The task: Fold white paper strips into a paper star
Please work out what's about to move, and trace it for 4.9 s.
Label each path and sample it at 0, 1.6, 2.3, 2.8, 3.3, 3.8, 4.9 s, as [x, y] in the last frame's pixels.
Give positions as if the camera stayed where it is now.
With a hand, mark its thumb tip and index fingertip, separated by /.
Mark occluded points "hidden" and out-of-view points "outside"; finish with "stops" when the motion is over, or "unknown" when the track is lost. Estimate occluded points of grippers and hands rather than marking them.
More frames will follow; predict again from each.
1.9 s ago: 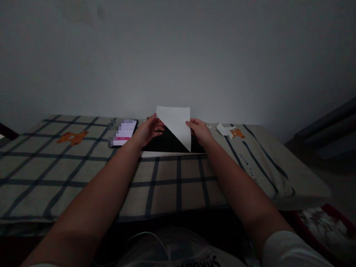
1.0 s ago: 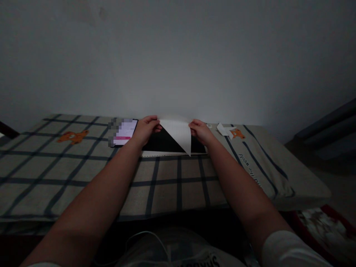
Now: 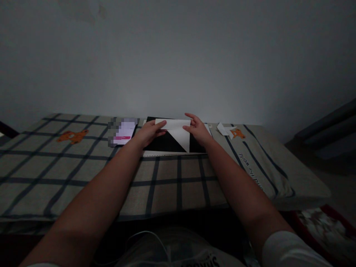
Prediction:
white folded paper sheet: [178, 131] [178, 131] [178, 131] [178, 132] [176, 131] [176, 134] [180, 153]
left hand: [166, 122]/[166, 122] [166, 122]/[166, 123] [166, 122]/[167, 123] [166, 122]/[167, 122] [161, 118]/[161, 118] [166, 122]/[166, 124] [174, 130]/[174, 133]

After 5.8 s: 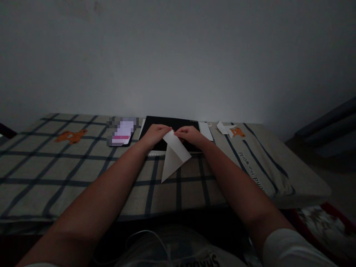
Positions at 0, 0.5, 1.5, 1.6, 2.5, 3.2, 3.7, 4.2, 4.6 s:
white folded paper sheet: [175, 153] [176, 140] [174, 136] [175, 137] [172, 132] [172, 133] [171, 130] [173, 133] [175, 138]
left hand: [173, 128]/[173, 133] [175, 131]/[172, 134] [173, 130]/[171, 131] [174, 130]/[172, 132] [170, 125]/[169, 127] [170, 126]/[169, 128] [168, 123]/[166, 126] [169, 127]/[168, 128] [172, 132]/[172, 135]
right hand: [175, 135]/[175, 137] [180, 127]/[180, 129] [181, 125]/[179, 127] [181, 125]/[179, 127] [178, 131]/[179, 133] [178, 135]/[180, 137] [179, 137]/[179, 135] [180, 128]/[179, 131] [181, 126]/[181, 128]

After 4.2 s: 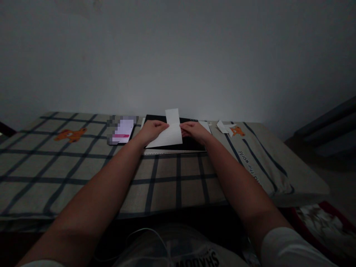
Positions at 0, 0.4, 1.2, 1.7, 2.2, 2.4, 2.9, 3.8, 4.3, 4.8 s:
white folded paper sheet: [172, 132] [175, 137] [176, 140] [174, 136] [173, 134] [173, 133] [172, 131] [168, 126] [174, 135] [176, 127]
left hand: [169, 125]/[168, 127] [172, 131]/[171, 133] [174, 134]/[173, 136] [172, 129]/[171, 132] [170, 126]/[170, 128] [170, 125]/[169, 128] [169, 124]/[168, 126] [163, 120]/[162, 121] [171, 127]/[170, 130] [170, 126]/[171, 122]
right hand: [180, 127]/[179, 129] [181, 125]/[181, 127] [184, 120]/[185, 124] [180, 125]/[180, 128] [178, 128]/[180, 130] [179, 130]/[178, 129] [179, 132]/[178, 130] [180, 137]/[175, 130] [182, 123]/[180, 125] [185, 123]/[185, 125]

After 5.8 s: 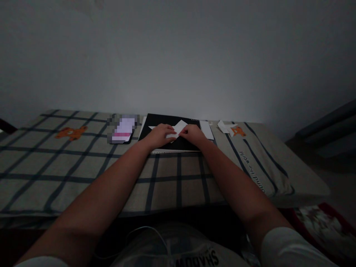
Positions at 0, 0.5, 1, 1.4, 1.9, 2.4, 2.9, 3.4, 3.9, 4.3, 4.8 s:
left hand: [175, 139]/[176, 134] [175, 140]/[177, 134] [175, 138]/[177, 133] [175, 138]/[177, 133] [175, 138]/[177, 133] [174, 138]/[177, 133] [172, 134]/[177, 133] stops
right hand: [180, 134]/[181, 135] [183, 131]/[184, 133] [182, 133]/[182, 134] [185, 131]/[185, 132] [190, 128]/[188, 129] [191, 128]/[189, 130] [185, 132]/[185, 133] [177, 136]/[177, 138] [171, 139]/[171, 142] [180, 134]/[181, 135] [189, 128]/[188, 130]

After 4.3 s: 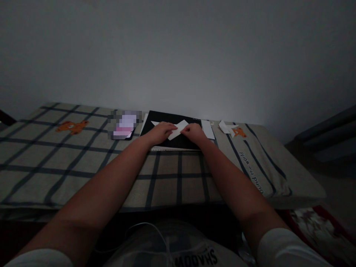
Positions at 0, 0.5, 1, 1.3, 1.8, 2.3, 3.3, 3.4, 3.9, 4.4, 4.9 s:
white folded paper sheet: [177, 131] [178, 130] [178, 130] [179, 132] [177, 133] [175, 135] [174, 150] [173, 150] [173, 152] [170, 152] [168, 153]
left hand: [172, 132]/[179, 129] [172, 132]/[179, 130] [175, 137]/[177, 129] [175, 139]/[178, 131] [175, 138]/[174, 126] [174, 122]/[173, 127] [177, 128]/[178, 127] [177, 127]/[178, 128] [175, 127]/[175, 128] stops
right hand: [181, 132]/[182, 134] [191, 127]/[190, 128] [188, 127]/[188, 126] [188, 128]/[187, 122] [189, 126]/[188, 125] [189, 122]/[188, 121] [179, 126]/[178, 123] [179, 127]/[178, 124] stops

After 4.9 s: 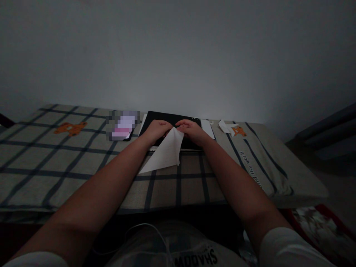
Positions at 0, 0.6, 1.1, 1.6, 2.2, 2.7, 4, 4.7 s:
white folded paper sheet: [167, 153] [166, 151] [166, 150] [166, 149] [168, 147] [171, 141] [170, 140] [174, 141]
right hand: [178, 129]/[176, 126] [178, 129]/[176, 125] [177, 128]/[176, 125] [177, 129]/[176, 126] [177, 129]/[177, 120] [179, 123]/[180, 122] [180, 121]/[183, 129] [184, 127]/[186, 134]

